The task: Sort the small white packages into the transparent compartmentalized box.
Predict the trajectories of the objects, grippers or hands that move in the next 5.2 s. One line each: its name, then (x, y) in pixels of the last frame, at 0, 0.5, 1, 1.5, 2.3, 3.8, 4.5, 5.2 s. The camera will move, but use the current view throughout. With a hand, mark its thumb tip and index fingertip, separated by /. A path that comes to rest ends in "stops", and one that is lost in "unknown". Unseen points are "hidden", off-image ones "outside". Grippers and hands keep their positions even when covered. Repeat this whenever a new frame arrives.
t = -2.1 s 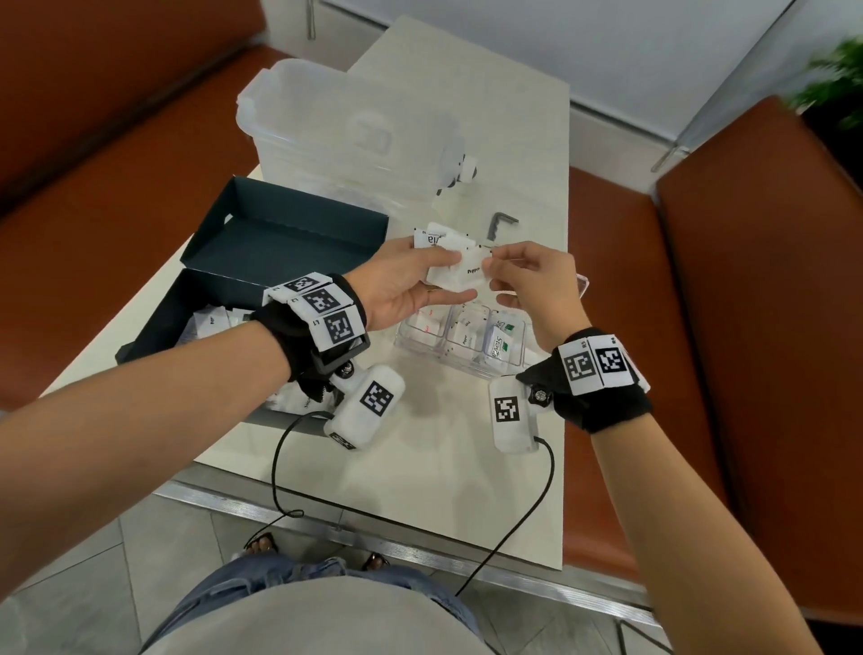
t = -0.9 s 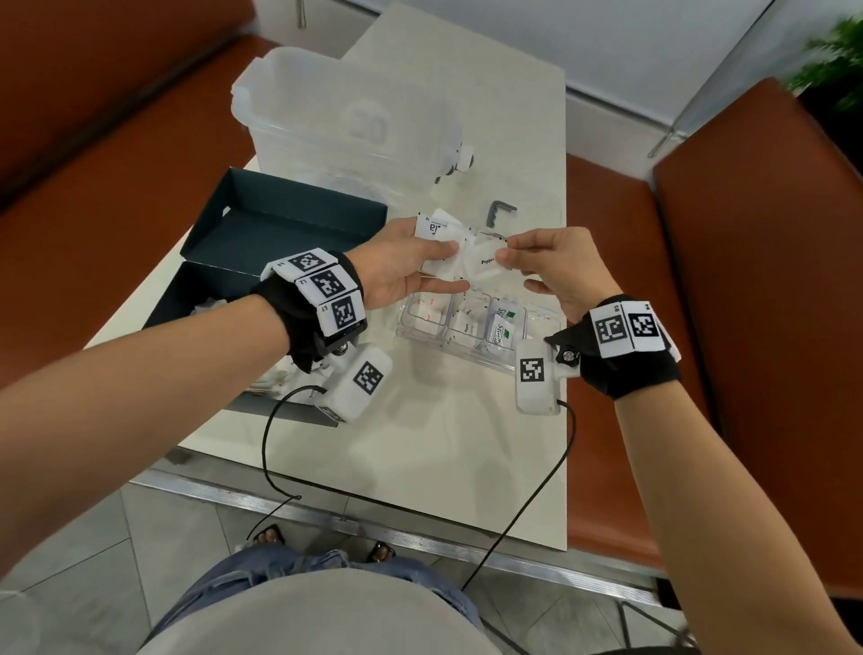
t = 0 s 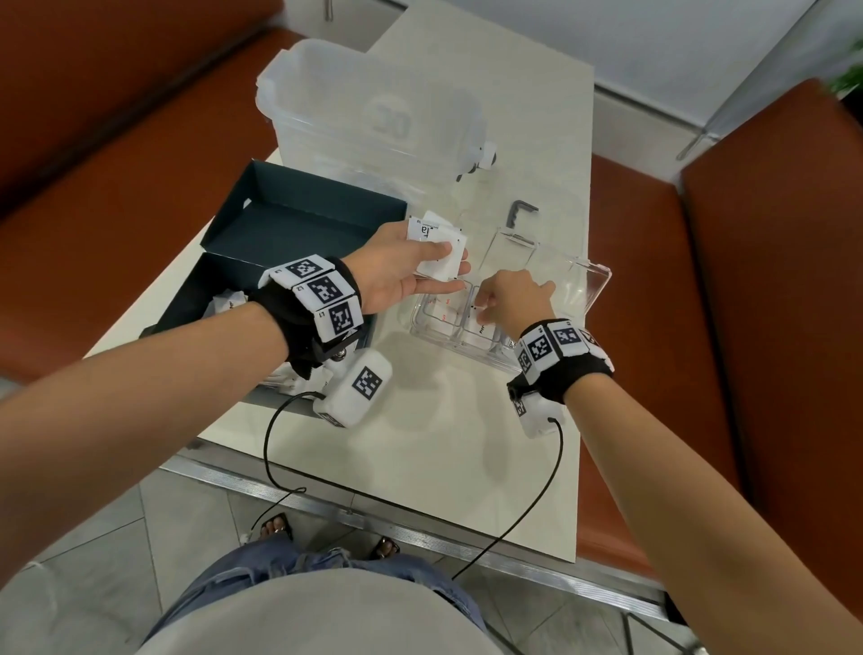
bunch of small white packets: (438, 244) (439, 245) (443, 247) (445, 242) (448, 242) (436, 257) (439, 253) (443, 204)
white pepper packet: hidden hidden (451, 248) (480, 249) (473, 255) hidden hidden hidden
white and green Stevia packet: hidden hidden hidden (444, 230) (452, 234) (448, 255) (448, 248) (494, 232)
left hand: (449, 252)/(455, 241) (450, 250)/(456, 242) (435, 247)/(455, 243) (463, 252)/(468, 238) (465, 256)/(468, 237) (445, 258)/(446, 252) (434, 247)/(447, 241) (462, 216)/(464, 201)
right hand: (487, 315)/(481, 303) (488, 325)/(475, 319) (491, 252)/(484, 257) (489, 245)/(495, 233) (481, 232)/(489, 231) (489, 318)/(485, 314) (490, 321)/(479, 325) (487, 226)/(501, 208)

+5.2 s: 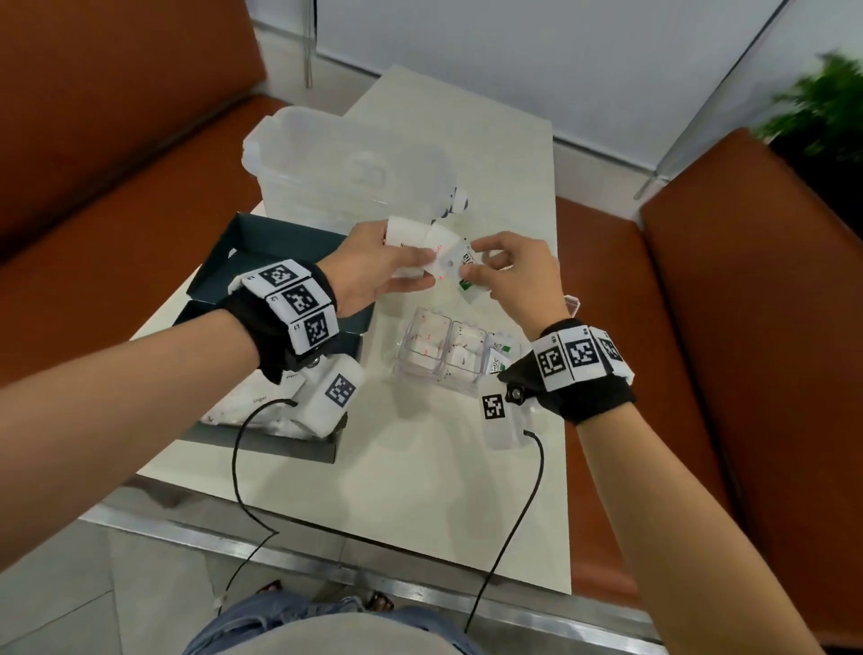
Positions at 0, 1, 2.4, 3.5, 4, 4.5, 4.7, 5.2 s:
bunch of small white packets: (418, 246) (434, 293) (425, 301) (442, 309) (397, 288) (372, 292) (370, 292) (380, 293)
white and green Stevia packet: (467, 269) (517, 351) hidden (501, 362) stops
white packet with orange print: hidden (448, 296) (440, 302) (473, 317) (455, 322) (427, 338) stops
left hand: (436, 256)/(437, 243) (433, 295)/(442, 288) (427, 304)/(434, 295) (450, 307)/(465, 303) (403, 279)/(412, 277) (378, 285)/(387, 280) (376, 283)/(386, 280) (382, 288)/(397, 282)
right hand: (459, 264)/(472, 247) (534, 343)/(523, 338) (483, 369)/(490, 364) (478, 303)/(484, 296) (474, 310)/(469, 303) (445, 329)/(425, 327) (437, 334)/(425, 328) (427, 310)/(422, 316)

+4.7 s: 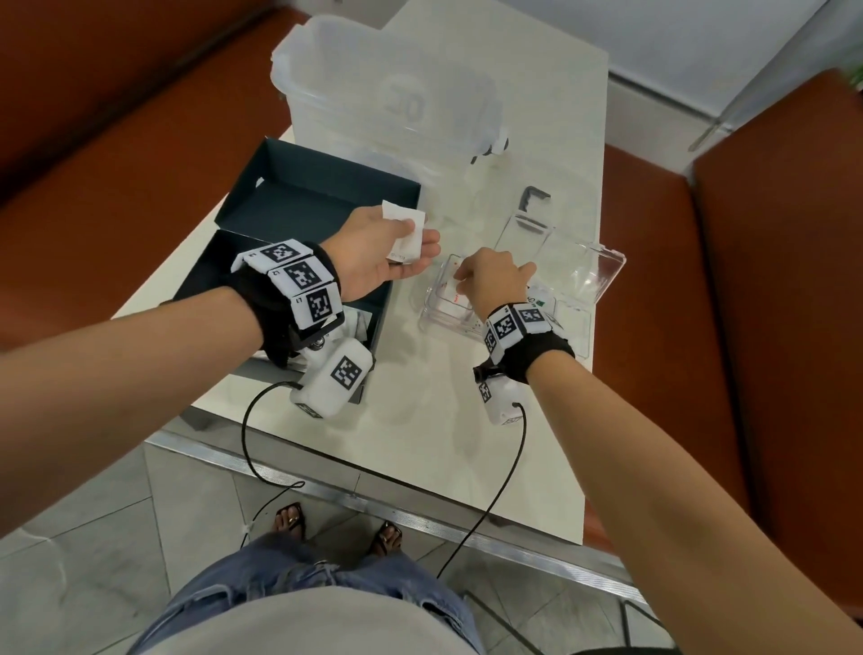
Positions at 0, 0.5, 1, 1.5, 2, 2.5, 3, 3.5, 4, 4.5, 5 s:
bunch of small white packets: (405, 232) (415, 234) (519, 230) (600, 279) hidden hidden hidden hidden hidden hidden hidden
left hand: (411, 222)/(421, 220) (417, 229)/(433, 223) (523, 243)/(519, 225) (608, 291)/(605, 279) (519, 331)/(528, 323) (518, 326)/(530, 333) (519, 325)/(529, 330) (522, 320)/(530, 320) (330, 223)/(336, 221) (221, 254)/(223, 245) (225, 256)/(231, 250)
right hand: (468, 283)/(457, 276) (462, 257)/(455, 263) (557, 217)/(553, 204) (612, 265)/(612, 260) (593, 298)/(583, 301) (570, 322)/(560, 318) (566, 344)/(563, 332) (569, 299)/(563, 297) (380, 225)/(372, 224) (258, 344)/(270, 274) (253, 304)/(292, 309)

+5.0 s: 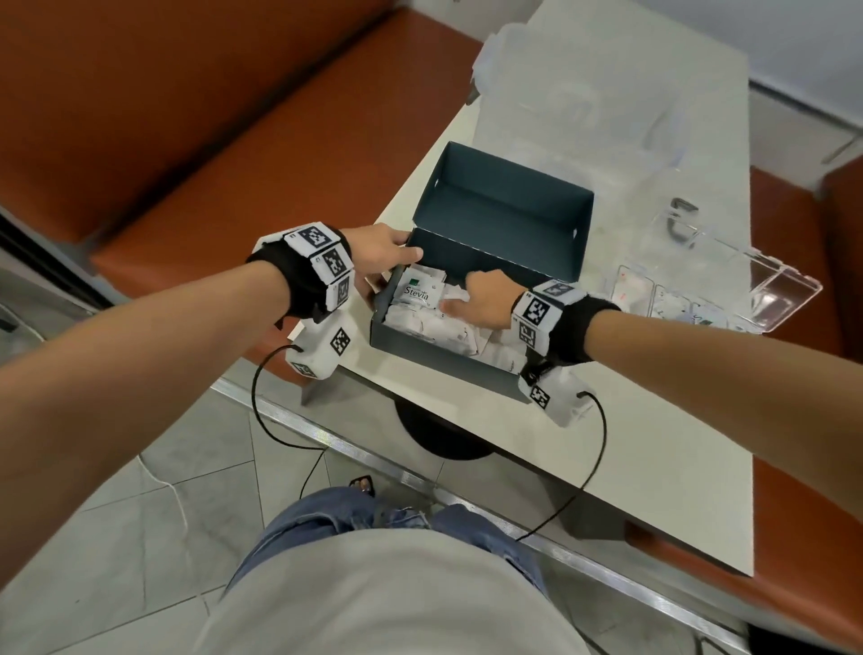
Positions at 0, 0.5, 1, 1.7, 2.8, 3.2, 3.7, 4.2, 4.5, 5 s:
bunch of mixed white packets: hidden hidden (421, 276) (562, 192) (734, 232) (747, 267) (695, 263) (690, 268) (688, 268) (688, 277)
white and green Stevia packet: (419, 289) hidden hidden (589, 154) (734, 254) (765, 285) (703, 332) (697, 344) (700, 345) (704, 345)
left hand: (422, 253)/(414, 247) (420, 256)/(419, 252) (423, 254)/(421, 249) (561, 125)/(591, 190) (780, 240)/(766, 225) (800, 278)/(785, 265) (733, 265)/(717, 265) (730, 270)/(709, 266) (727, 271)/(705, 268) (728, 251)/(707, 268)
right hand: (440, 300)/(471, 307) (415, 269)/(421, 277) (418, 277)/(423, 271) (591, 165)/(596, 143) (756, 259)/(763, 250) (786, 278)/(778, 271) (724, 313)/(713, 307) (697, 336)/(705, 316) (685, 339)/(683, 325) (693, 339)/(692, 324)

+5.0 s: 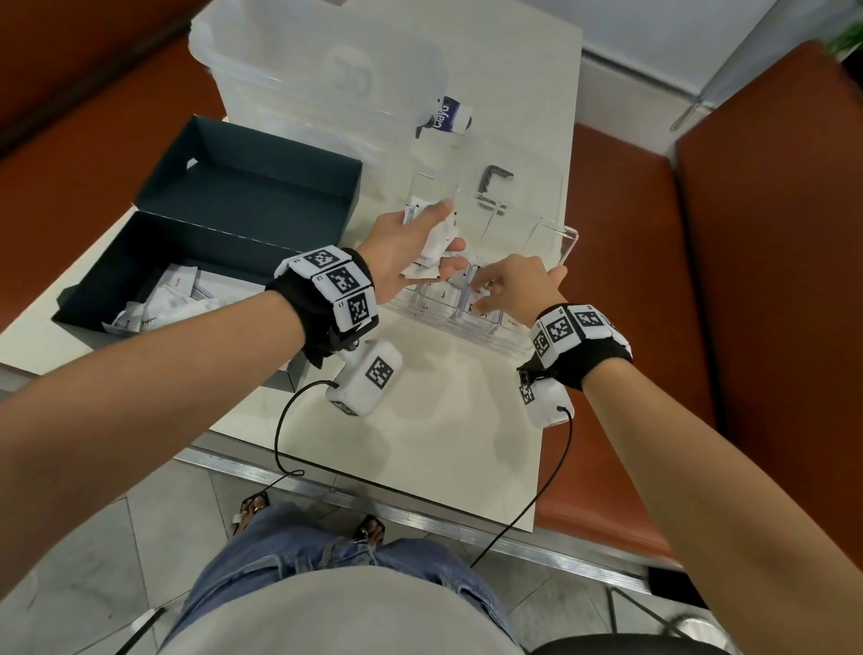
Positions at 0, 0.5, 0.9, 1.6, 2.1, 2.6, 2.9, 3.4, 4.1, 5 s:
bunch of mixed white packets: (430, 236) (445, 250) (436, 234) (381, 191) (360, 198) (368, 197) (368, 196) (364, 193) (362, 195) (391, 216)
white pepper packet: hidden hidden (462, 220) (450, 200) (443, 273) (432, 281) (435, 280) (435, 278) hidden (432, 278)
white and green Stevia packet: hidden hidden hidden (377, 171) (353, 178) (359, 176) (361, 175) (356, 171) (353, 173) (415, 195)
left hand: (452, 204)/(452, 226) (449, 214)/(472, 235) (458, 228)/(465, 215) (413, 188)/(412, 183) (390, 193)/(389, 186) (397, 192)/(397, 188) (399, 191)/(399, 186) (393, 187)/(394, 181) (394, 191)/(391, 186) (409, 191)/(422, 202)
right hand: (472, 302)/(474, 287) (440, 241)/(458, 215) (464, 224)/(470, 202) (475, 205)/(474, 188) (467, 259)/(463, 260) (454, 258)/(449, 260) (461, 270)/(444, 262) (460, 263)/(458, 262) (453, 287)/(447, 283) (444, 198)/(444, 190)

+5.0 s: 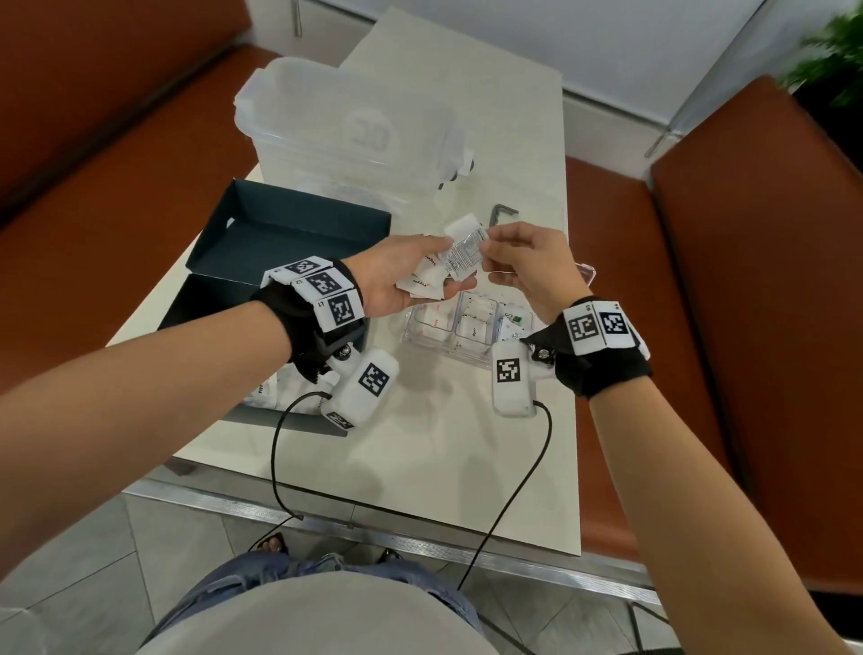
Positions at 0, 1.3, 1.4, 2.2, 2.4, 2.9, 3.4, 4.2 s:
bunch of mixed white packets: (434, 267) (473, 278) (471, 276) (468, 276) (464, 281) (457, 289) (438, 271) (432, 272)
white and green Stevia packet: (465, 253) (521, 327) (517, 330) stops
small white packet: hidden hidden hidden hidden (485, 269) (490, 265) (505, 277) (474, 323)
left hand: (452, 245)/(461, 253) (498, 287)/(486, 270) (498, 284)/(484, 268) (497, 274)/(485, 263) (485, 252)/(487, 267) (471, 263)/(480, 271) (455, 254)/(464, 248) (451, 247)/(455, 247)
right hand: (482, 249)/(482, 242) (526, 313)/(520, 308) (519, 319)/(514, 314) (505, 342)/(497, 333) (503, 327)/(502, 319) (477, 264)/(490, 232) (522, 266)/(514, 261) (474, 330)/(469, 323)

